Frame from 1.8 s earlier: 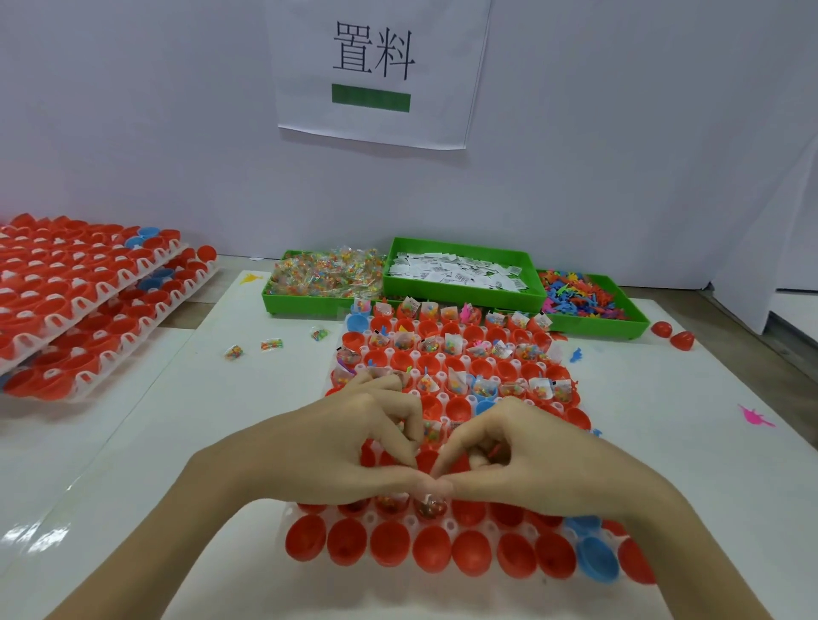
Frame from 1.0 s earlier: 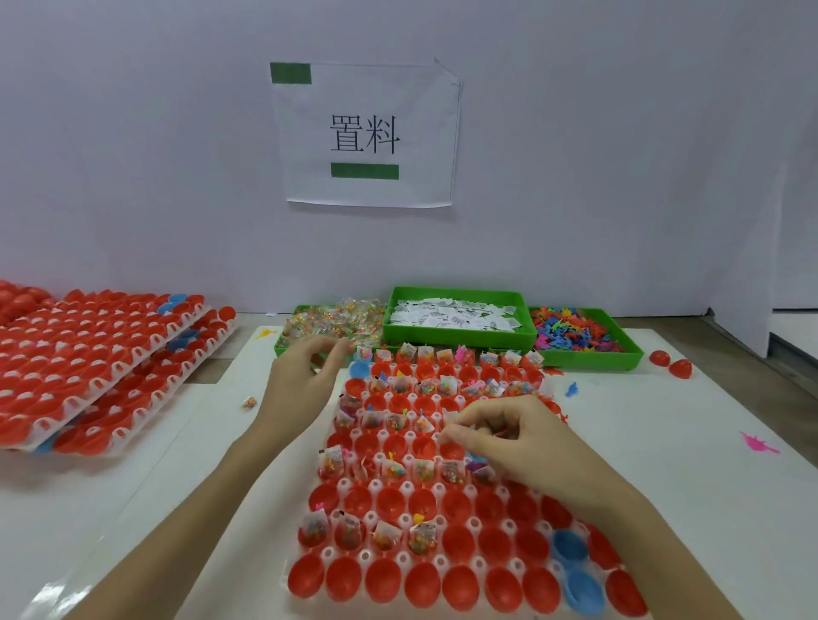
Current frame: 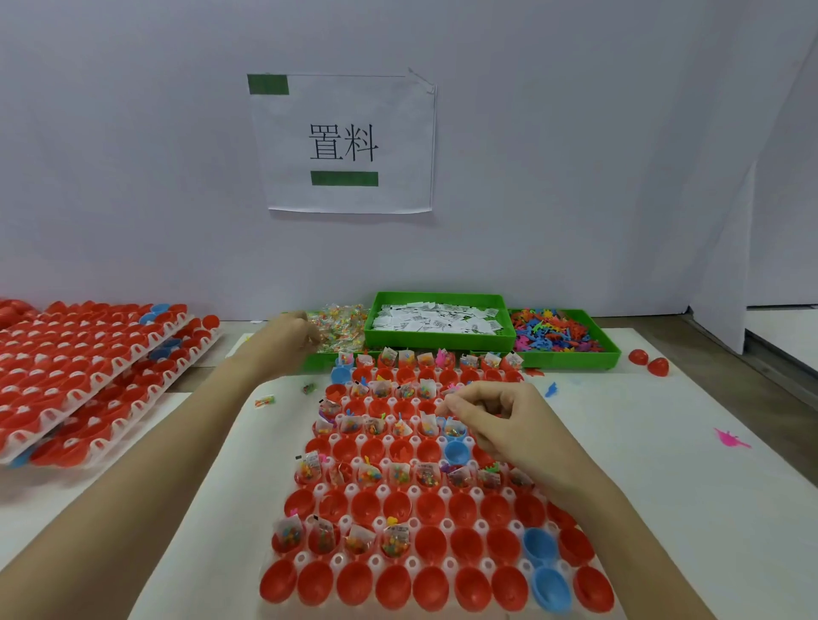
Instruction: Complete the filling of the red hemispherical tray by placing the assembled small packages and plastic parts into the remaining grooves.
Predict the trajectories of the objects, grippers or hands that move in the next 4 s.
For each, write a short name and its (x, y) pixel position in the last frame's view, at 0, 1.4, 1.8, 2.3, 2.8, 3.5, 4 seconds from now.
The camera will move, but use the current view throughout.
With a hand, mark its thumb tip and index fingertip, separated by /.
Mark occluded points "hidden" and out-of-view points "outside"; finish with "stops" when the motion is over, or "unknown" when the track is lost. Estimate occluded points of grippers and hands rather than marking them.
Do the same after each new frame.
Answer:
clear candy packet with paper slip: hidden (349, 403) (349, 403) (360, 399) (385, 415) (372, 415) (374, 414)
left hand: (311, 343)/(318, 342) (353, 411)/(356, 404) (353, 409)/(356, 404) (359, 407)/(359, 397) (377, 420)/(377, 386) (369, 418)/(366, 414) (372, 419)/(368, 414)
right hand: (449, 393)/(437, 412) (466, 328)/(484, 324) (484, 324)/(479, 324) (428, 337)/(430, 333) (395, 409)/(388, 405) (540, 319)/(535, 314) (528, 340)/(542, 339)

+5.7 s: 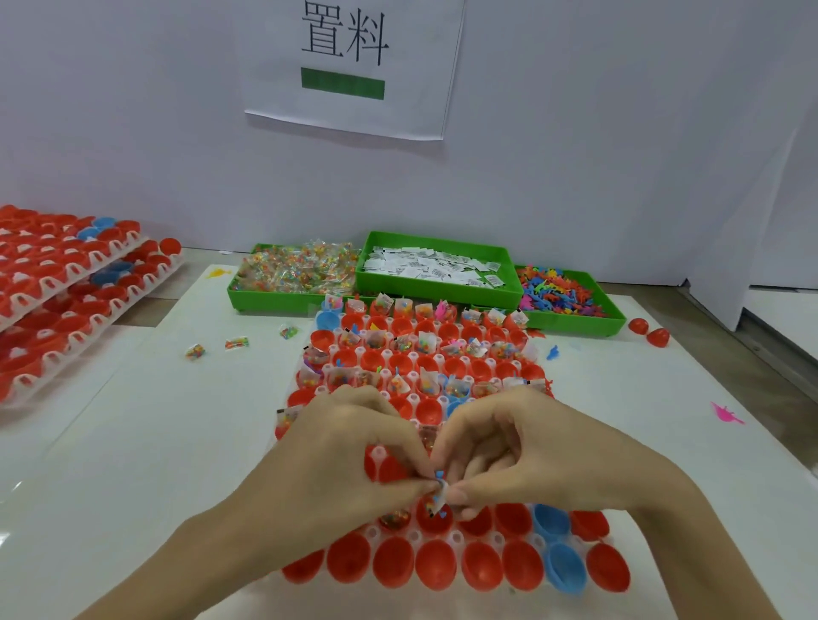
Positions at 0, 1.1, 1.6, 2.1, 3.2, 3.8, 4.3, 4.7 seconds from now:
clear candy packet with paper slip: hidden hidden hidden hidden (387, 344) (379, 380) (376, 376) (372, 345)
right hand: (448, 490)/(433, 463) (433, 511)/(430, 484) (439, 511)/(431, 478) (469, 370)/(461, 396) (475, 364)/(463, 385) (478, 272)/(474, 275) (474, 276)/(482, 281) (487, 255)/(486, 258)

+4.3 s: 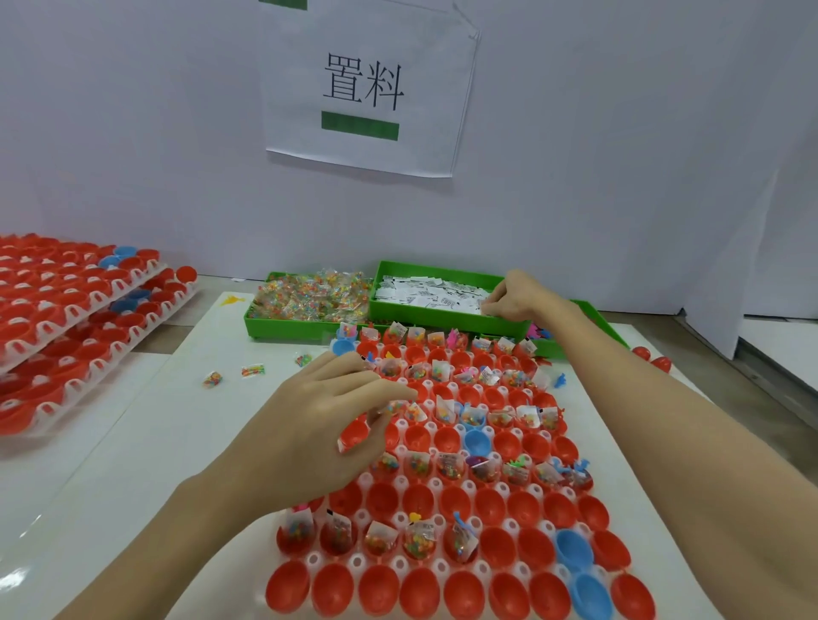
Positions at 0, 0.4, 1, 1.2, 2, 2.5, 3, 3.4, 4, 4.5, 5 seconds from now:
clear candy packet with paper slip: (400, 405) (397, 374) (414, 404) (418, 394) (404, 398) (404, 401) (417, 402) (440, 421) (493, 498) (500, 535) (501, 539)
small blue plastic toy: hidden hidden hidden hidden hidden hidden (516, 324) (437, 410) (496, 485) (503, 517) (502, 531)
left hand: (386, 416)/(413, 397) (391, 384)/(402, 349) (412, 406)/(413, 402) (415, 408)/(415, 394) (408, 403)/(403, 387) (407, 404)/(405, 391) (419, 408)/(413, 392) (441, 422)/(438, 407) (505, 508)/(504, 496) (507, 548)/(506, 535) (502, 557)/(500, 538)
right hand: (482, 306)/(489, 310) (497, 286)/(495, 289) (423, 399)/(416, 395) (427, 400)/(421, 392) (553, 308)/(550, 310) (538, 327)/(547, 327) (531, 332)/(520, 320) (454, 417)/(443, 403) (512, 510)/(505, 481) (518, 540)/(512, 523) (513, 536)/(508, 532)

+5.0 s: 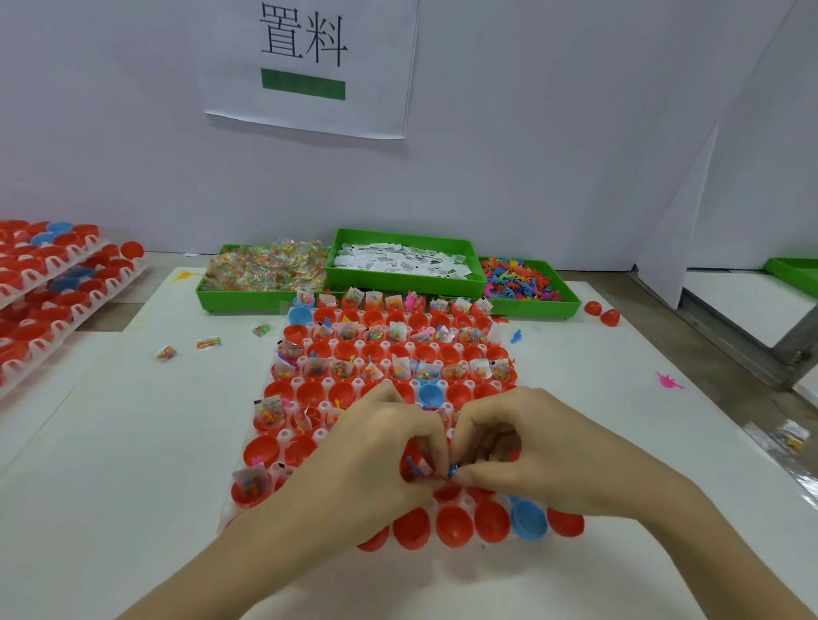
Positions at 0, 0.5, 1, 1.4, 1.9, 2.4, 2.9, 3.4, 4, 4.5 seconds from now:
clear candy packet with paper slip: hidden hidden hidden hidden hidden (279, 269) (291, 247) (334, 289) (328, 295) (325, 296)
left hand: (447, 490)/(443, 473) (452, 494)/(446, 482) (455, 488)/(448, 477) (450, 460)/(444, 457) (306, 282)/(308, 279) (269, 272)/(279, 260) (286, 249)/(284, 247) (334, 302)/(331, 275) (320, 317)/(324, 292) (319, 313)/(323, 295)
right hand: (456, 471)/(451, 467) (448, 483)/(437, 476) (453, 471)/(443, 471) (429, 327)/(421, 346) (456, 303)/(439, 334) (467, 297)/(448, 330) (479, 292)/(459, 324) (481, 296)/(472, 291) (439, 264)/(453, 266) (439, 268)/(442, 271)

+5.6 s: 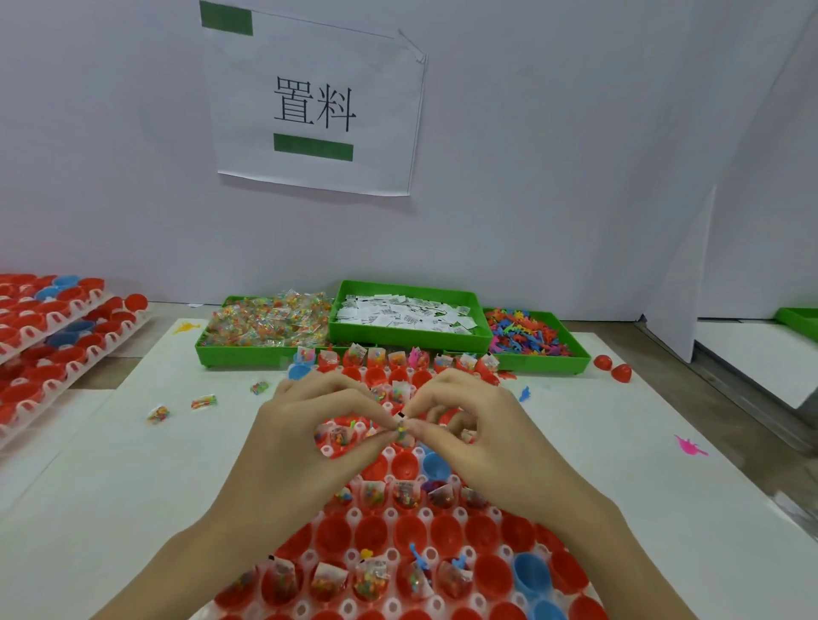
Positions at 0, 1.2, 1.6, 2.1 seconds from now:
left hand: (399, 439)/(395, 426) (380, 430)/(373, 425) (377, 429)/(370, 424) (393, 442)/(392, 433)
right hand: (409, 420)/(402, 424) (501, 350)/(507, 348) (503, 341)/(503, 339) (512, 332)/(512, 323)

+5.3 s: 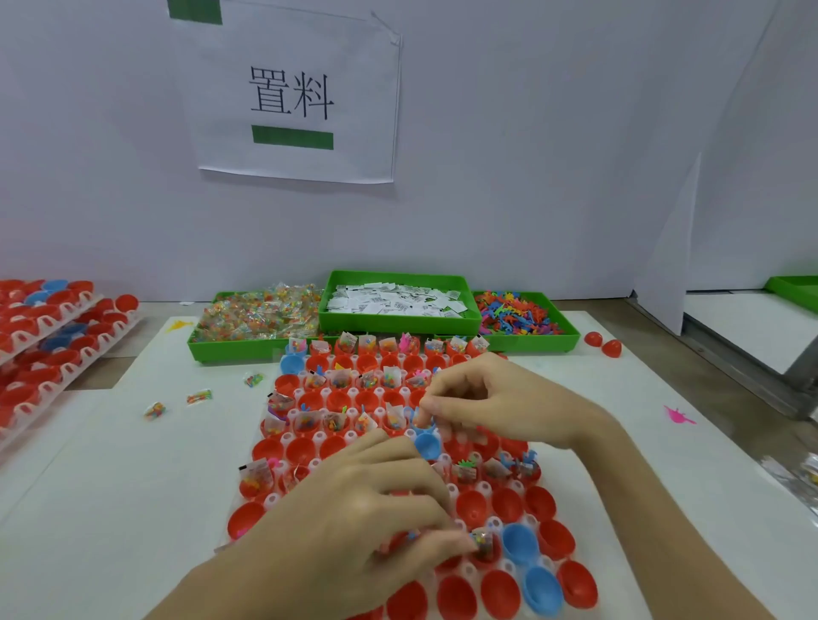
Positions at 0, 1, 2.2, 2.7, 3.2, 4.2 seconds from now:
clear candy packet: hidden hidden (312, 394) (329, 401) (329, 383) (328, 381)
left hand: (471, 541)/(457, 545) (258, 328)/(270, 327) (304, 381)/(311, 377) (306, 394)/(334, 394) (309, 396)/(330, 393) (311, 398)/(324, 386)
right hand: (421, 402)/(421, 426) (453, 357)/(444, 390) (469, 314)/(454, 307) (417, 312)/(437, 308) (431, 296)/(433, 302) (440, 287)/(440, 289)

